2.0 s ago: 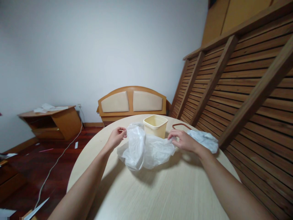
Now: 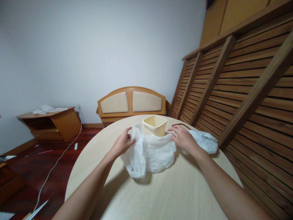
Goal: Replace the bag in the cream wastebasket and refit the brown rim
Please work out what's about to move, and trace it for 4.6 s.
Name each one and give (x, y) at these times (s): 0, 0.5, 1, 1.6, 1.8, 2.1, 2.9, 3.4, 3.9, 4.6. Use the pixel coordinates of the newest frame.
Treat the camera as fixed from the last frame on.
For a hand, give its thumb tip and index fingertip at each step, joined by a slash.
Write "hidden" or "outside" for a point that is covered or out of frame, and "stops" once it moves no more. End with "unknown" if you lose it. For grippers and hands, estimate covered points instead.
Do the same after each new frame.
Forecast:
white translucent plastic bag: (146, 152) (141, 158) (139, 139) (144, 110) (146, 115) (149, 119) (148, 123) (143, 122) (151, 134) (152, 134)
cream plastic wastebasket: (154, 127) (154, 127) (154, 127) (154, 127) (154, 127) (160, 133) (159, 138) (156, 144) (158, 153) hidden
left hand: (135, 140)/(132, 128) (137, 144)/(139, 143) (132, 125)/(133, 124) (138, 103)/(138, 97) (142, 105)/(142, 99) (145, 108)/(147, 102) (142, 110)/(147, 104) (143, 104)/(149, 101) (151, 117)/(154, 108) (135, 117)/(136, 114)
right hand: (172, 135)/(166, 131) (155, 169)/(150, 152) (157, 137)/(153, 131) (154, 111)/(155, 105) (157, 118)/(154, 110) (163, 118)/(159, 117) (164, 123)/(157, 120) (160, 127)/(157, 126) (169, 110)/(169, 114) (167, 120)/(165, 111)

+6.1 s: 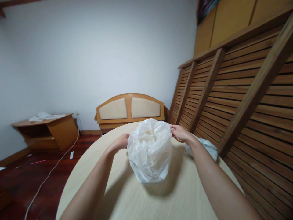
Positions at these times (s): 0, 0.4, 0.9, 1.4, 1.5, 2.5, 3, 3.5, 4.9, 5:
white translucent plastic bag: (150, 151) (148, 153) (150, 157) (151, 161) (152, 162) (155, 153) (149, 162) (150, 171) (148, 174) (148, 174)
cream plastic wastebasket: hidden hidden hidden hidden hidden (148, 145) (147, 147) (149, 150) (146, 153) (146, 153)
left hand: (137, 144)/(136, 143) (136, 127)/(135, 131) (134, 136)/(132, 138) (143, 138)/(141, 138) (142, 138)/(140, 139) (142, 133)/(139, 128) (137, 135)/(139, 132) (140, 138)/(144, 135) stops
right hand: (167, 133)/(166, 133) (168, 126)/(168, 130) (170, 134)/(168, 134) (160, 134)/(160, 135) (159, 136)/(160, 137) (159, 129)/(156, 129) (154, 135)/(153, 129) (151, 136)/(150, 137) (156, 136)/(151, 137) (157, 137)/(154, 140)

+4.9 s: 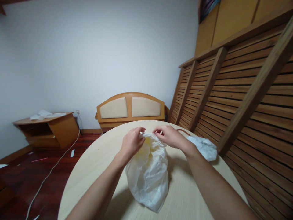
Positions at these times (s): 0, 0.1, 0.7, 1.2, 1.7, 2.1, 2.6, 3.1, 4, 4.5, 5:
white translucent plastic bag: (148, 171) (148, 171) (150, 170) (151, 168) (154, 170) (153, 173) (154, 172) (156, 175) (152, 167) (157, 168) (157, 168)
cream plastic wastebasket: (146, 151) (146, 151) (147, 147) (152, 146) (154, 146) (154, 150) (155, 151) (155, 149) (151, 151) (154, 148) (154, 149)
left hand: (142, 138)/(145, 132) (142, 138)/(145, 133) (145, 134)/(145, 135) (142, 129)/(141, 126) (143, 139)/(141, 139) (141, 140)/(142, 141) (143, 140)/(143, 145) (149, 139)/(147, 137) (144, 139)/(144, 138) (148, 139)/(145, 132) (146, 138)/(146, 139)
right hand: (156, 135)/(152, 136) (158, 136)/(154, 138) (153, 135)/(149, 134) (154, 132)/(153, 133) (159, 130)/(155, 129) (161, 131)/(163, 139) (166, 127)/(162, 126) (157, 135)/(154, 135) (154, 138)/(149, 128) (162, 133)/(156, 131) (161, 137)/(154, 126)

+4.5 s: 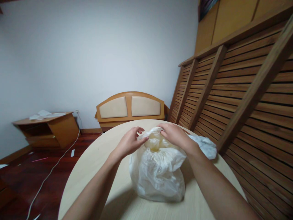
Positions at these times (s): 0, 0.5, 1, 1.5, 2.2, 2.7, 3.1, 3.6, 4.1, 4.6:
white translucent plastic bag: (157, 167) (157, 166) (159, 169) (155, 170) (155, 171) (153, 155) (156, 150) (158, 159) (161, 148) (163, 153)
cream plastic wastebasket: (154, 147) (154, 148) (156, 148) (157, 150) (156, 150) (155, 139) (156, 133) (162, 137) (163, 129) (162, 132)
left hand: (148, 138)/(144, 131) (146, 137)/(145, 137) (149, 140)/(148, 137) (148, 142)/(149, 138) (153, 144)/(149, 138) (145, 130)/(144, 133) (145, 129)/(142, 126) (141, 132)/(141, 132) (149, 135)/(148, 128) (150, 145)/(151, 126)
right hand: (161, 132)/(156, 130) (161, 135)/(154, 125) (158, 134)/(155, 134) (163, 134)/(159, 132) (159, 132)/(158, 136) (163, 124)/(158, 121) (163, 119)/(157, 114) (162, 122)/(154, 119) (170, 116)/(164, 113) (167, 120)/(162, 117)

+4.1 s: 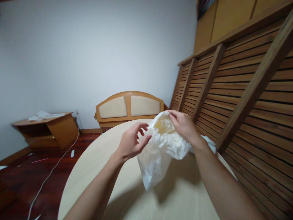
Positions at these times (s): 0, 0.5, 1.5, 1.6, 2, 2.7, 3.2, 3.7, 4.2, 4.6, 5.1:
white translucent plastic bag: (161, 147) (163, 152) (148, 146) (147, 143) (144, 142) (145, 153) (149, 158) (145, 154) (143, 153) (144, 153) (152, 156)
cream plastic wastebasket: (163, 128) (162, 131) hidden hidden hidden (146, 150) (148, 155) (146, 147) (147, 148) (146, 148) (148, 147)
left hand: (149, 134)/(148, 127) (150, 144)/(151, 125) (141, 131)/(140, 131) (140, 130)/(139, 129) (137, 127)/(137, 127) (148, 137)/(147, 137) (150, 148)/(149, 147) (153, 162)/(155, 163) (154, 168)/(156, 166) (152, 166)/(154, 165) (152, 166)/(153, 167)
right hand: (170, 115)/(164, 112) (167, 119)/(162, 116) (158, 120)/(160, 116) (156, 125)/(158, 117) (160, 128)/(158, 127) (151, 138)/(150, 136) (156, 151)/(152, 142) (150, 145)/(146, 148) (152, 154)/(151, 154) (150, 150)/(148, 153) (152, 134)/(151, 133)

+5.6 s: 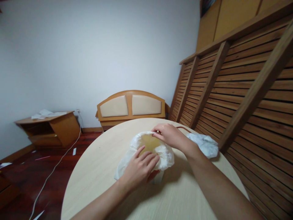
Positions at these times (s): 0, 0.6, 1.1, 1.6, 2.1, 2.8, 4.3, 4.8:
white translucent plastic bag: (156, 154) (150, 163) (150, 163) (148, 163) (144, 165) (146, 172) (148, 181) (150, 180)
cream plastic wastebasket: (149, 145) (146, 151) (146, 152) (145, 152) (143, 146) (144, 149) (144, 153) (145, 152)
left hand: (157, 169)/(159, 160) (137, 147)/(137, 138) (139, 147)/(139, 140) (135, 146)/(139, 142) (132, 145)/(133, 140) (135, 144)/(136, 137) (139, 146)/(139, 141) (140, 147)/(139, 141)
right hand: (153, 134)/(151, 135) (149, 138)/(147, 137) (148, 140)/(144, 140) (147, 140)/(143, 131) (152, 139)/(150, 135) (151, 138)/(146, 136) (149, 158)/(146, 161) (150, 160)/(147, 162)

